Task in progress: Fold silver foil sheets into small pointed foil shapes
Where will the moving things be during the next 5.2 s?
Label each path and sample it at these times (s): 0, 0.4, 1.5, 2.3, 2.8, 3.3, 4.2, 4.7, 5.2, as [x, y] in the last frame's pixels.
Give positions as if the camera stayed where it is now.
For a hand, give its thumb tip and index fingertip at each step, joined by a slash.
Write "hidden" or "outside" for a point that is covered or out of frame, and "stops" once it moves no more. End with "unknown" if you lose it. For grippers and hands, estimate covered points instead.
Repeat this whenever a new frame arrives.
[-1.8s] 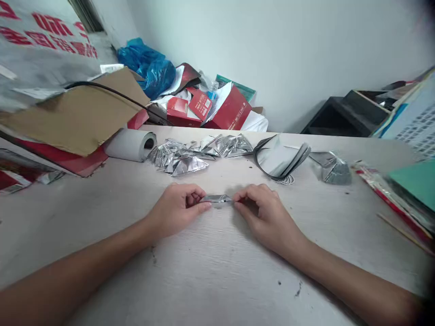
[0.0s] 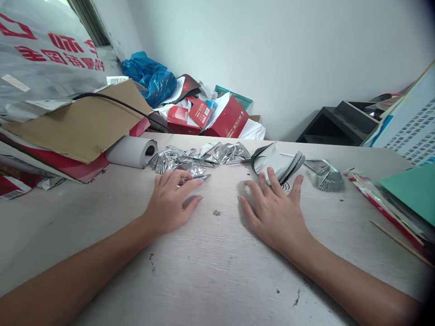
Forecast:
silver foil sheet with white backing: [275, 162] [271, 168] [224, 191] [215, 183] [216, 188] [223, 195] [227, 209] [237, 201] [238, 198]
left hand: [198, 195]/[201, 183] [202, 205]/[208, 201] [202, 210]/[212, 211] [196, 200]/[206, 204] [194, 203]/[212, 201] [195, 198]/[206, 189] [205, 205]/[214, 188] [225, 188]/[221, 178] [227, 191]/[219, 177]
right hand: [242, 200]/[246, 186] [236, 207]/[242, 187] [230, 237]/[218, 225] [236, 220]/[225, 208] [249, 212]/[240, 197] [245, 201]/[248, 178] [244, 198]/[239, 187] [241, 179]/[253, 172] [246, 184]/[247, 180]

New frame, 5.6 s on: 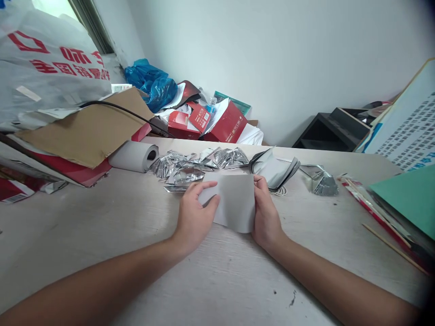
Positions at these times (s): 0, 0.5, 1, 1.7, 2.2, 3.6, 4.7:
silver foil sheet with white backing: [230, 200] [225, 200] [228, 206] [225, 215] [225, 217] stops
left hand: [217, 195]/[217, 183] [221, 196]/[225, 189] [223, 191]/[218, 178] [224, 194]/[219, 181] [221, 189]/[215, 182] [222, 188]/[217, 187] [221, 188]/[218, 187]
right hand: [248, 182]/[246, 184] [232, 188]/[236, 176] [223, 195]/[236, 174] [229, 189]/[225, 184] [227, 191]/[230, 190] stops

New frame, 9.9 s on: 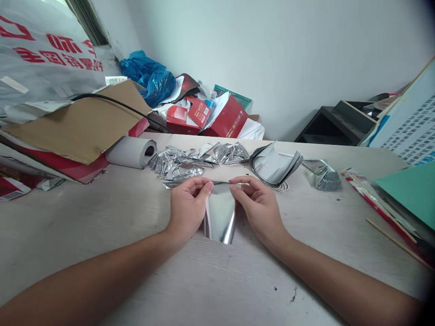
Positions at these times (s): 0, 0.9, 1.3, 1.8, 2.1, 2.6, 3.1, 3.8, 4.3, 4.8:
silver foil sheet with white backing: [221, 212] [220, 212] [220, 211] [220, 211] [208, 212] [197, 210] stops
right hand: [230, 186]/[229, 184] [237, 190]/[230, 188] [235, 190]/[230, 186] [234, 186]/[233, 178] [232, 198]/[232, 199] [226, 207]/[228, 205] [230, 207]/[226, 207] [227, 204]/[226, 202] [225, 208]/[225, 205] [228, 208]/[226, 207]

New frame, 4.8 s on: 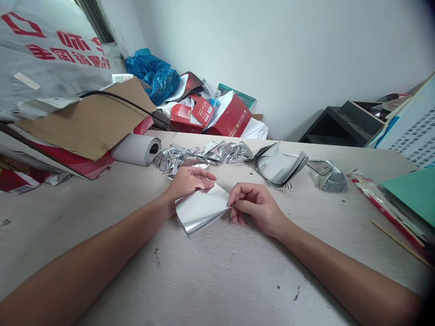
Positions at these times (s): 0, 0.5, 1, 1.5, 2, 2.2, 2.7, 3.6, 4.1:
silver foil sheet with white backing: [202, 209] [203, 210] [214, 207] [218, 223] [218, 223] [218, 223] [219, 223] [232, 196] [234, 228]
left hand: [217, 185]/[214, 181] [217, 185]/[215, 181] [219, 178]/[214, 172] [230, 195]/[229, 179] [230, 195]/[230, 178] [230, 196]/[230, 178] [231, 196]/[231, 179] [223, 184]/[217, 171] [230, 200]/[230, 181]
right hand: [232, 206]/[230, 205] [237, 208]/[231, 206] [231, 186]/[230, 183] [227, 193]/[224, 191] [226, 192]/[225, 193] [227, 192]/[225, 192] [225, 190]/[229, 198] [257, 172]/[255, 178] [229, 199]/[225, 188]

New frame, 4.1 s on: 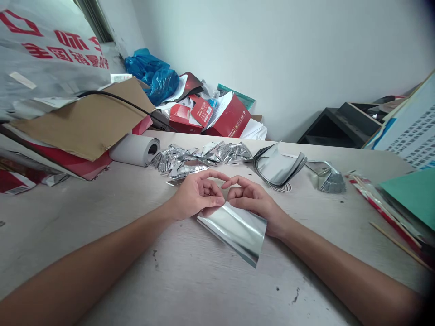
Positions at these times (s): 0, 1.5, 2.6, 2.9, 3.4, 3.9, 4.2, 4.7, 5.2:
silver foil sheet with white backing: [233, 229] [213, 228] [205, 229] [204, 230] stops
right hand: [227, 200]/[224, 189] [228, 202]/[226, 201] [229, 208]/[225, 204] stops

